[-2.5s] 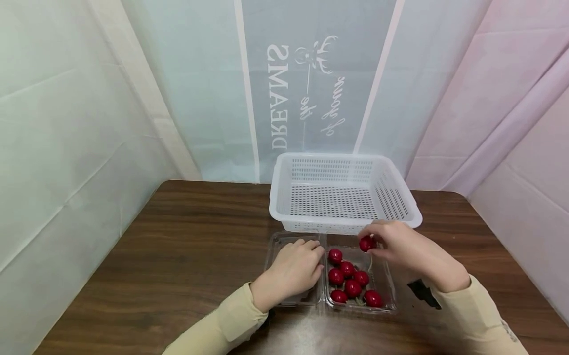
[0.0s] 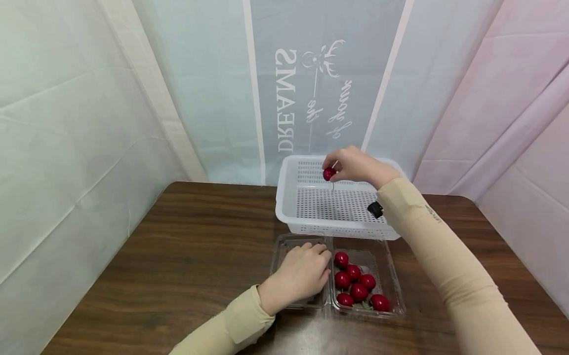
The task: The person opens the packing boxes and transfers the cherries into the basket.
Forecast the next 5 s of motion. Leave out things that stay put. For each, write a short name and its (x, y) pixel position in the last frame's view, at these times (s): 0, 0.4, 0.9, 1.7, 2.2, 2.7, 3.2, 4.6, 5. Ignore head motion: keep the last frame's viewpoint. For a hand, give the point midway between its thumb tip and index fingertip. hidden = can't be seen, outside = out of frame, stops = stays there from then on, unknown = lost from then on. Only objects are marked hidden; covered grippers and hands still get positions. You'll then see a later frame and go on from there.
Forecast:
red cherry: (329, 174) (321, 176) (316, 181) (312, 189) (310, 195) (304, 200) (300, 201) stops
right hand: (333, 175) (325, 178) (320, 183) (316, 192) (314, 198) (309, 202) (305, 202) (305, 199) (308, 195)

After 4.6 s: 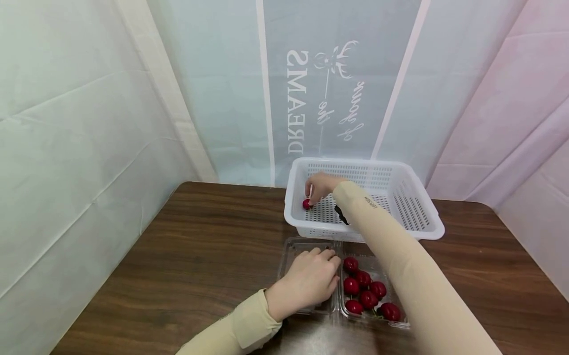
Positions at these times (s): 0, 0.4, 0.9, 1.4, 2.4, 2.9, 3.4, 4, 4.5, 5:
right hand: (314, 201) (317, 198) (323, 188) (340, 186) (357, 197) (365, 207) (374, 222) (379, 240) (372, 259) (369, 271)

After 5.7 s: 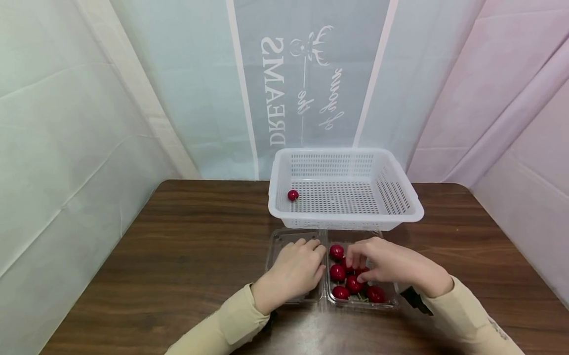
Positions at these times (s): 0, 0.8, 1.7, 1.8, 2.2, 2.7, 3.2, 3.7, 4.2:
red cherry: (355, 283) (353, 283) (352, 279) (352, 278) (352, 278) (352, 273) (353, 269) (358, 260) (362, 246)
right hand: (361, 278) (361, 287) (358, 280) (358, 280) (359, 279) (358, 277) (359, 273) (363, 264) (367, 251)

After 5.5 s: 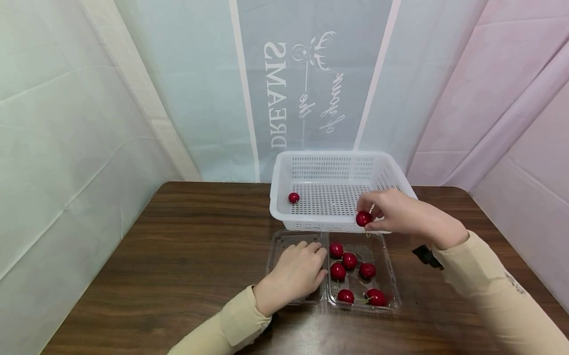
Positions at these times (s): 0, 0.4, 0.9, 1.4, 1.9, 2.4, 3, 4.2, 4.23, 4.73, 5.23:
red cherry: (364, 219) (363, 211) (359, 200) (355, 185) (348, 180) (340, 174) (331, 174) (316, 182) (315, 183) (311, 187) (309, 191)
right hand: (370, 224) (369, 215) (365, 204) (361, 190) (354, 182) (346, 177) (335, 176) (321, 184) (320, 185) (317, 189) (315, 192)

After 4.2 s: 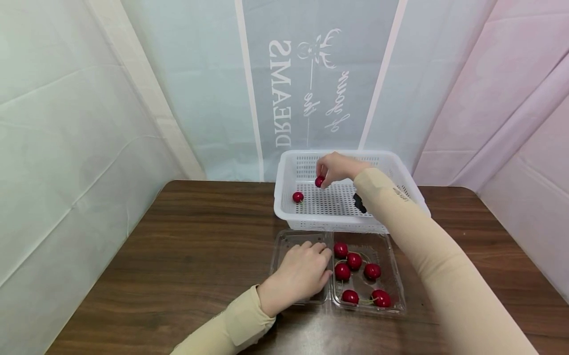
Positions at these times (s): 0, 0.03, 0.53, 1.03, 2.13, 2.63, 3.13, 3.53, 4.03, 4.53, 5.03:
red cherry: (320, 181) (319, 182) (316, 187) (313, 190) (310, 196) stops
right hand: (325, 184) (325, 184) (321, 188) (319, 191) (316, 197) (314, 198) (314, 198) (314, 197) (316, 196) (317, 192) (322, 186)

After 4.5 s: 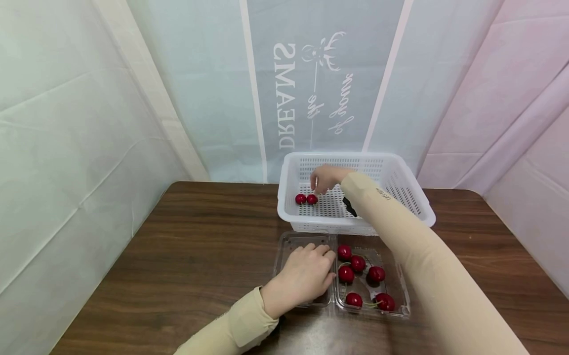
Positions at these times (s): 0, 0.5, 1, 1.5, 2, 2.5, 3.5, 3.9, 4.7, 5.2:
right hand: (320, 194) (326, 188) (335, 185) (342, 187) (349, 191) (356, 198) (370, 220) (372, 232) (371, 257) (378, 267)

